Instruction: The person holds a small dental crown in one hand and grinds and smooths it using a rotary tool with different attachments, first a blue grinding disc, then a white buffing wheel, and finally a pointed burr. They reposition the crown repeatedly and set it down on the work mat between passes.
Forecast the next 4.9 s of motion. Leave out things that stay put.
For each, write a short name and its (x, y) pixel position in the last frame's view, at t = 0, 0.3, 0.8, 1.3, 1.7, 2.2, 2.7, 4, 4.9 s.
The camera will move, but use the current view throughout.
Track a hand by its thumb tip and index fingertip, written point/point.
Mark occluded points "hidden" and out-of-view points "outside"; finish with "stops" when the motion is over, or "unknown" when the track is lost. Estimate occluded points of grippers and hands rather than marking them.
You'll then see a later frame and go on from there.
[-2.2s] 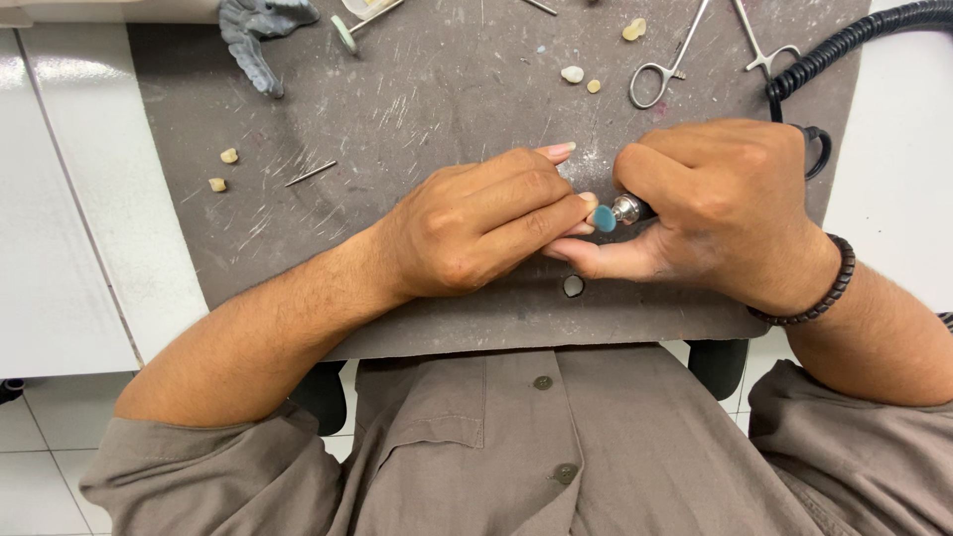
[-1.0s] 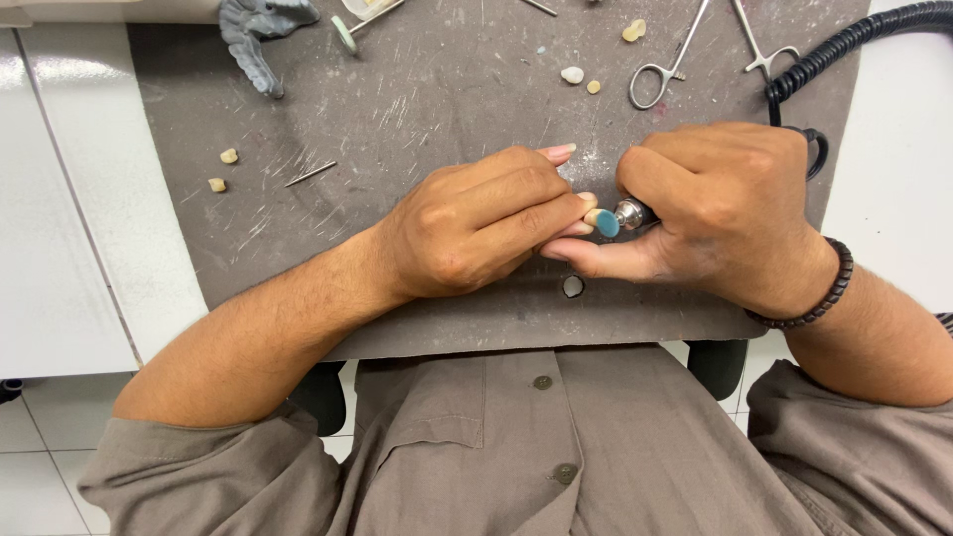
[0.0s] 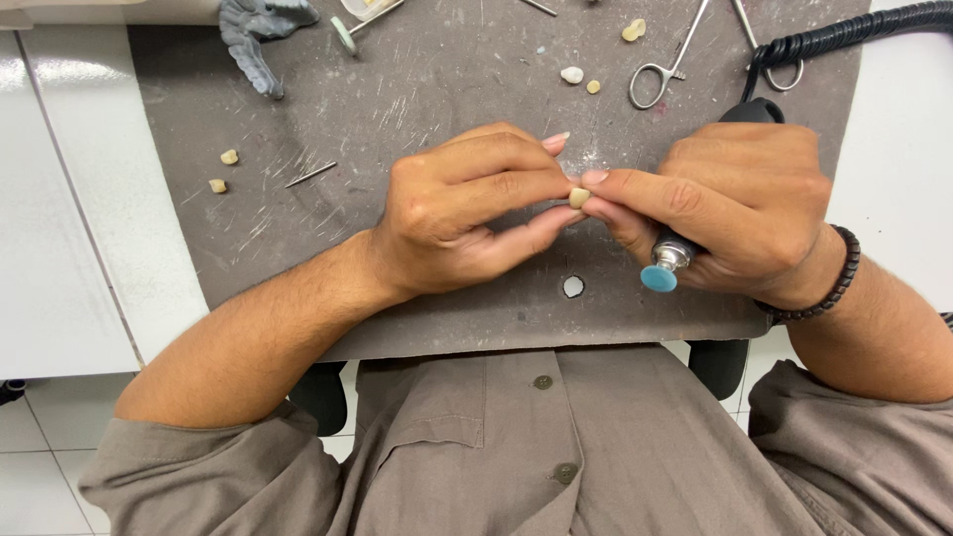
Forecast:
small ivory dental crown: (579, 197) (578, 204) (592, 217) (589, 216) (590, 216) (590, 213) (588, 217) (586, 222) (591, 227)
black corded rotary handpiece: (679, 241) (678, 244) (653, 198) (645, 207) (648, 204) (659, 191) (644, 205) (637, 215) (644, 215)
blue grinding disc on shank: (658, 278) (659, 282) (613, 209) (603, 219) (608, 217) (617, 200) (605, 217) (598, 225) (604, 226)
left hand: (575, 212)/(573, 182) (578, 227)/(574, 198) (586, 247)/(578, 213) (589, 246)/(581, 213) (590, 247)/(582, 212) (588, 244)/(579, 209) (589, 248)/(580, 213) (589, 252)/(580, 219) (588, 257)/(582, 222)
right hand: (587, 194)/(594, 172) (588, 203)/(595, 182) (561, 262)/(684, 196) (560, 266)/(674, 208) (560, 265)/(683, 206) (562, 258)/(699, 201) (557, 263)/(683, 210) (555, 265)/(665, 215) (559, 271)/(675, 215)

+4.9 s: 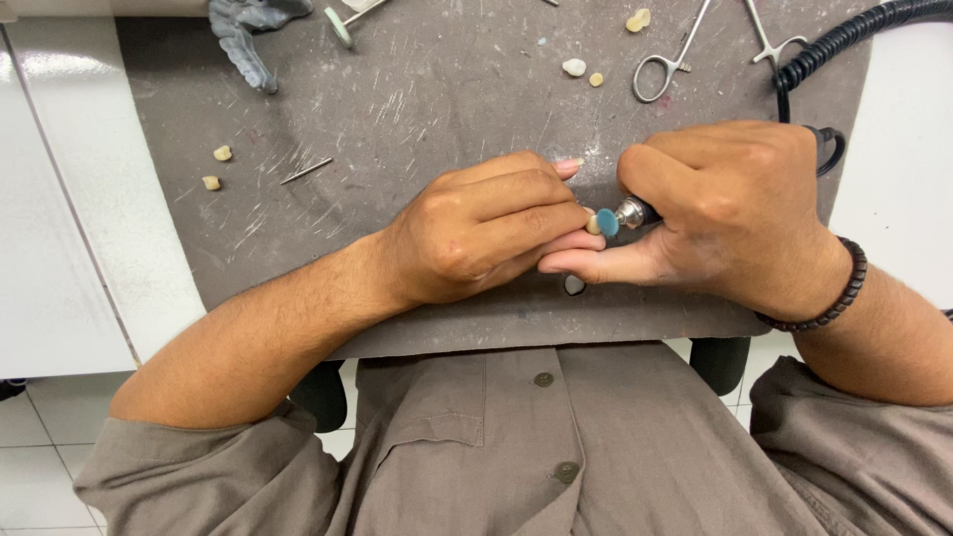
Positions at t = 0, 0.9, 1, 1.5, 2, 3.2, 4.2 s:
small ivory dental crown: (593, 223) (592, 222) (592, 223) (596, 223) (594, 225) (598, 196) (582, 195)
black corded rotary handpiece: (646, 211) (651, 209) (648, 213) (663, 206) (650, 208) (711, 227) (687, 245)
blue grinding disc on shank: (606, 222) (611, 221) (608, 225) (623, 217) (610, 221) (692, 253) (668, 283)
left hand: (590, 254)/(583, 218) (588, 251)/(582, 215) (592, 251)/(582, 219) (590, 251)/(585, 214) (590, 255)/(587, 220) (582, 216)/(581, 189) (580, 208)/(586, 177)
right hand: (560, 268)/(678, 211) (558, 265)/(687, 211) (559, 270)/(682, 217) (561, 263)/(676, 199) (557, 262)/(680, 209) (623, 183)/(613, 170) (612, 212)/(601, 181)

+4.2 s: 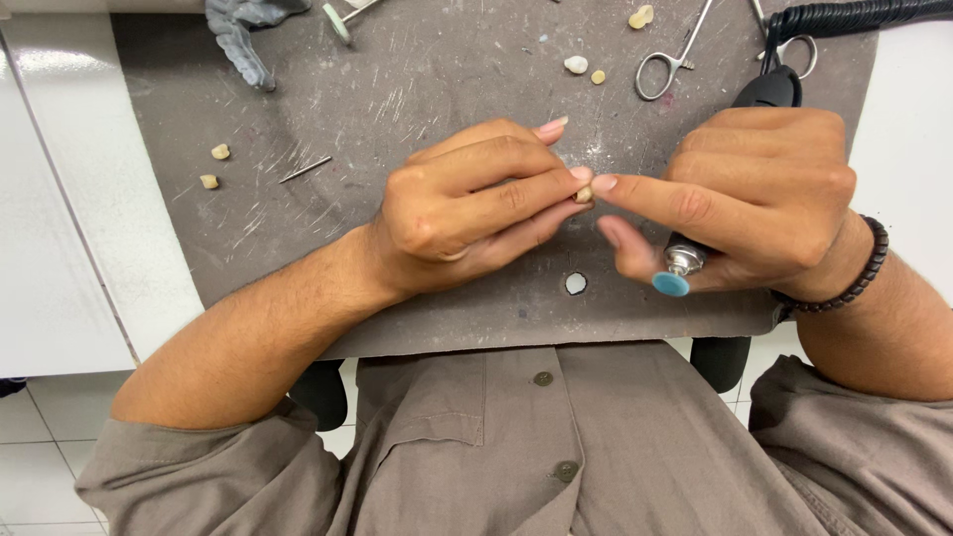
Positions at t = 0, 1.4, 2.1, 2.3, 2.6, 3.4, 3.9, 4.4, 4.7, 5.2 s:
small ivory dental crown: (584, 194) (594, 227) (585, 214) (587, 221) (585, 223) (588, 233) (586, 229) (584, 225) (586, 222) (534, 140)
black corded rotary handpiece: (689, 244) (664, 210) (685, 248) (675, 252) (679, 256) (647, 230) (641, 217) (638, 216) (647, 202) (690, 127)
blue grinding disc on shank: (670, 283) (624, 226) (664, 285) (653, 291) (660, 294) (610, 247) (602, 231) (596, 229) (605, 214) (644, 131)
left hand: (581, 207)/(588, 176) (575, 238)/(592, 209) (563, 227)/(575, 197) (561, 225)/(581, 201) (568, 229)/(571, 205) (570, 238)/(582, 218) (567, 243)/(579, 211) (572, 240)/(576, 209) (579, 235)/(582, 205) (524, 150)/(522, 145)
right hand: (614, 211)/(603, 179) (570, 263)/(685, 202) (588, 215)/(607, 187) (582, 228)/(600, 197) (584, 224)/(602, 204) (561, 298)/(673, 218) (550, 278)/(664, 210) (542, 278)/(664, 211) (549, 267)/(672, 196) (629, 123)/(667, 110)

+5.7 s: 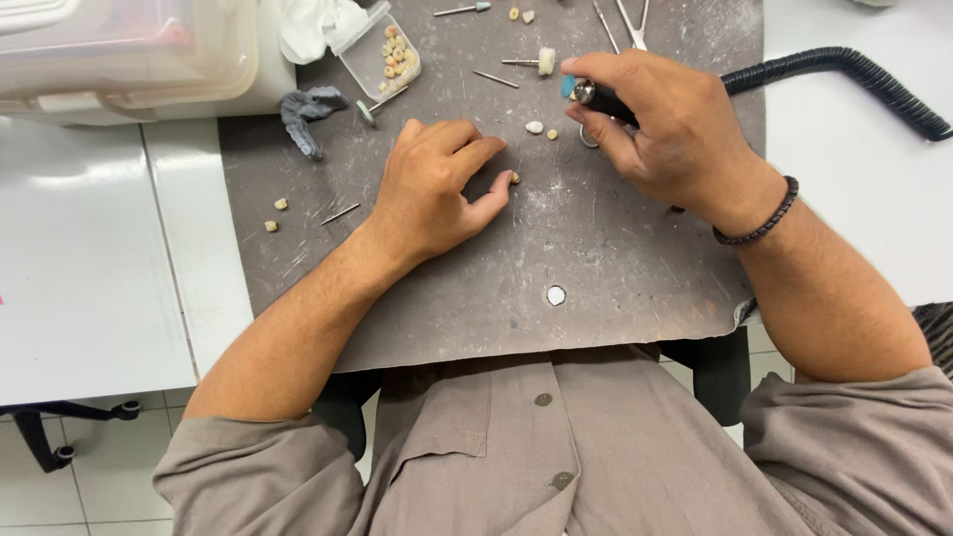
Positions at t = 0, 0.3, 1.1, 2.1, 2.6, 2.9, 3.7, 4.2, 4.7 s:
black corded rotary handpiece: (609, 103) (610, 89) (616, 109) (577, 156) (558, 143) (557, 115) (564, 143) (537, 216) (590, 67)
blue grinding disc on shank: (569, 88) (568, 71) (552, 101) (485, 141) (486, 90) (493, 35) hidden hidden (326, 193)
left hand: (503, 181)/(499, 152) (495, 159)/(489, 137) (498, 150)/(492, 122) (518, 168)/(523, 129) (619, 122)/(611, 162) (635, 99)/(594, 160) (454, 155)/(464, 123) (429, 260)/(429, 258) (325, 199)/(315, 190)
right hand: (575, 113)/(577, 69) (570, 101)/(574, 47) (567, 124)/outside (576, 139)/(594, 111) (544, 181)/(542, 142) (554, 188)/(559, 166) (554, 170)/(592, 156) (543, 245)/(591, 217) (580, 93)/(635, 85)

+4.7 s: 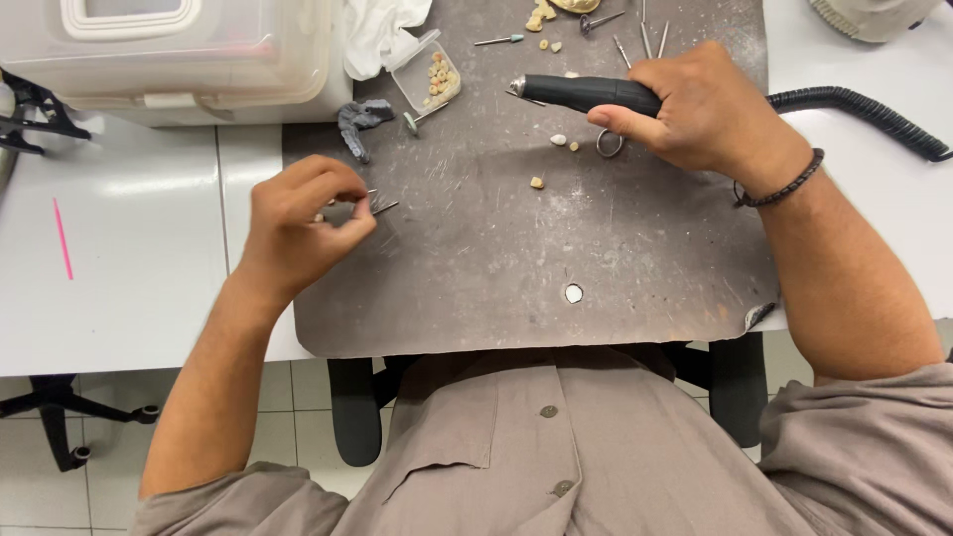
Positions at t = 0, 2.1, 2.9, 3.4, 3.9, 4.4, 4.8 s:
black corded rotary handpiece: (610, 95) (686, 19) (684, 14) (706, 9) (691, 35) (682, 53) (667, 46)
left hand: (365, 201)/(357, 191) outside outside outside outside (713, 9)/outside (651, 27)/outside
right hand: (601, 117)/(652, 112) (684, 50)/(689, 97) (679, 50)/(690, 97) (685, 47)/(677, 97) (694, 34)/(666, 93) (706, 26)/(655, 98) (646, 69)/(637, 109)

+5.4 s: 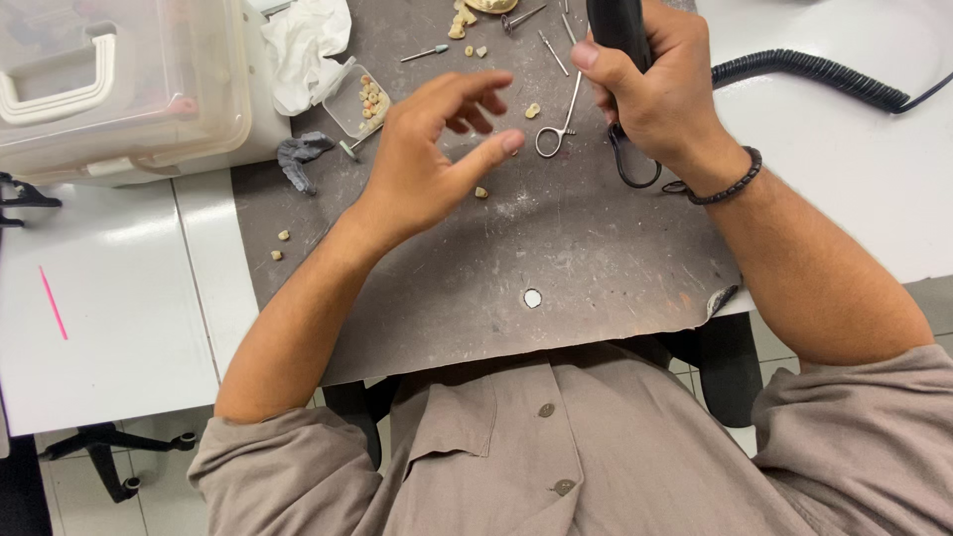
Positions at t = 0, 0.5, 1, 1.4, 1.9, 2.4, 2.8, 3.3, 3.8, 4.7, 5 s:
small ivory dental crown: (481, 192) (478, 189) (476, 185) (474, 183) (475, 183) (473, 185) (490, 215) (492, 221) (499, 229) (512, 247) (512, 250)
black corded rotary handpiece: (619, 27) (609, 50) (592, 83) (755, 6) outside (575, 175) (564, 236) (561, 258) (585, 192) (574, 230) (570, 239)
white buffing wheel on shank: hidden hidden (544, 54) (542, 90) (540, 136) (539, 181) (546, 265) (538, 297) (560, 205) (552, 249) (547, 259)
left hand: (516, 143)/(510, 81) (481, 214)/(483, 198) (470, 206)/(475, 187) (476, 196)/(484, 181) (475, 192)/(486, 179) (473, 195)/(483, 173) (496, 231)/(509, 208) (505, 236)/(521, 219) (504, 245)/(514, 231) (518, 261)/(529, 253) (520, 265)/(531, 257)
right hand: (578, 46)/(599, 69) (583, 71)/(594, 57) (594, 90)/(596, 74) (773, 25)/(774, 24) (773, 13)/(769, 8) (547, 187)/(537, 156) (520, 229)/(513, 203) (531, 235)/(509, 214) (548, 207)/(546, 182) (528, 276)/(600, 224) (528, 279)/(597, 229)

